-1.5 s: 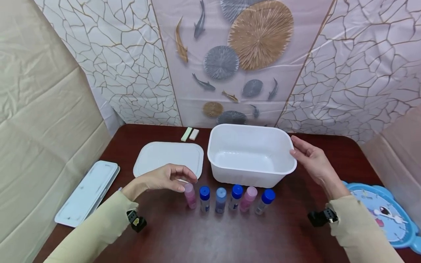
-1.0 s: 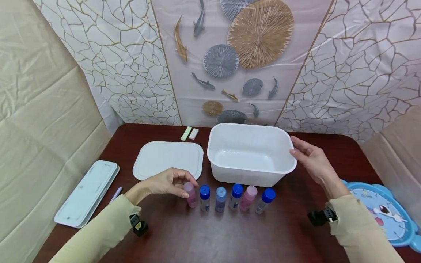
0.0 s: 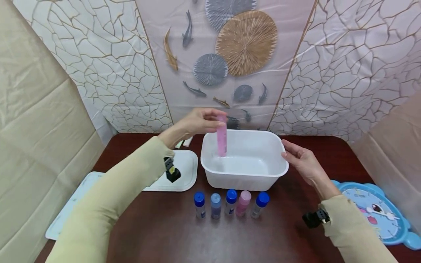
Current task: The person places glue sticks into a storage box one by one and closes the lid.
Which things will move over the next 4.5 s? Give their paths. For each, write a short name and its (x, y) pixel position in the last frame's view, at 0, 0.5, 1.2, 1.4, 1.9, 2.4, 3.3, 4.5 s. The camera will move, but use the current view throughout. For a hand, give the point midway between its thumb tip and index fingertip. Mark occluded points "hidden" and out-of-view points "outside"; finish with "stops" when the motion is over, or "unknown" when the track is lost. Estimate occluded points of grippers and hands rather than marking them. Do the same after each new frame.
pink glue stick: (222, 137) (251, 146) (256, 151) (256, 152) stops
clear glue stick with dark blue cap: (200, 205) (200, 205) (200, 205) (200, 205) (200, 205) (200, 205) (200, 205) (222, 144)
left hand: (228, 121) (259, 134) (264, 143) (264, 145) (266, 146) (262, 139) (207, 193) (230, 130)

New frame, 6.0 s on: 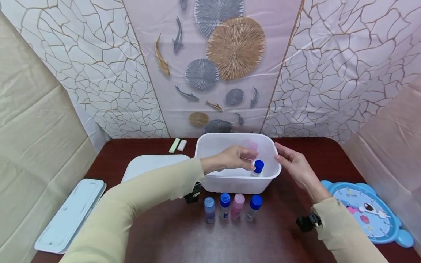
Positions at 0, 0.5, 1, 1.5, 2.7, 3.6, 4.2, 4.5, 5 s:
light blue glue stick: (209, 210) (209, 210) (209, 210) (210, 209) (232, 153) (236, 155) stops
left hand: (260, 162) (223, 180) (214, 197) (216, 205) (238, 143) (243, 144) (230, 178) (231, 194) (232, 199)

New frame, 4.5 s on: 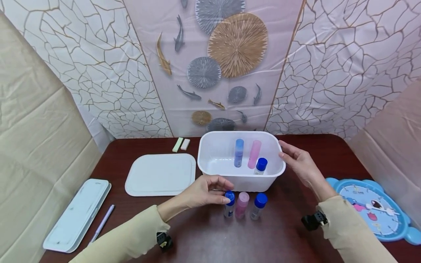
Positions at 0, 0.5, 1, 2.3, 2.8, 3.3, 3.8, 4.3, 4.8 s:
clear glue stick with dark blue cap: (229, 205) (229, 205) (225, 169) (242, 163) stops
pink glue stick: (242, 205) (242, 205) (242, 205) (242, 205) (242, 205) (242, 205) (242, 205) (242, 204) (224, 147)
left hand: (235, 193) (236, 197) (228, 150) (249, 158) (248, 160) (250, 194) (250, 199) (249, 188) (227, 133)

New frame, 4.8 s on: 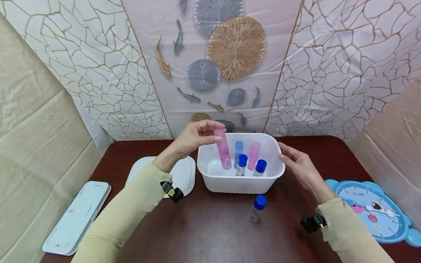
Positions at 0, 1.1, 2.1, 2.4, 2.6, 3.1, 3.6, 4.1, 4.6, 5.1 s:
clear glue stick with dark blue cap: (258, 207) (258, 207) (258, 207) (258, 207) (258, 208) (258, 212) (228, 150) (220, 164) (221, 168) (219, 168)
left hand: (226, 134) (228, 148) (247, 166) (264, 194) (269, 200) (269, 201) (232, 136) (227, 158) (228, 165) (226, 163)

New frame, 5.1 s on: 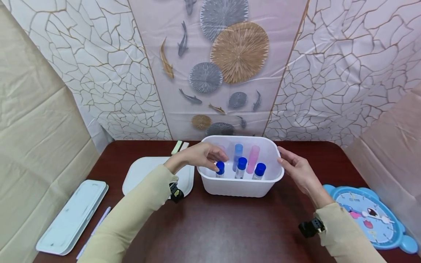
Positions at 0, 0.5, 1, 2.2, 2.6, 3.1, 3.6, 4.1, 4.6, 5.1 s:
white plastic box lid: (158, 178) (158, 178) (158, 178) (157, 175) (155, 169) (153, 146) (161, 143) (175, 140) (198, 125) (220, 128)
left hand: (226, 165) (161, 142) (136, 157) (131, 168) (128, 161) (123, 140) (127, 129) (136, 127) (153, 120) (174, 124)
right hand: (281, 152) (281, 152) (280, 152) (287, 150) (285, 136) (236, 135) (213, 137) (227, 133) (255, 124) (273, 129)

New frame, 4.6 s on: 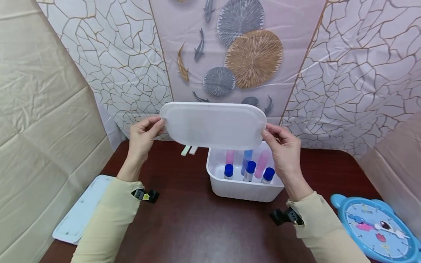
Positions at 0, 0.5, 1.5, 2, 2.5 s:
white plastic box lid: (213, 126) (232, 130) (249, 155) (250, 159) (250, 161)
left hand: (169, 120) (187, 124) (213, 154) (214, 159) (214, 159)
right hand: (266, 128) (285, 133) (294, 156) (293, 159) (292, 161)

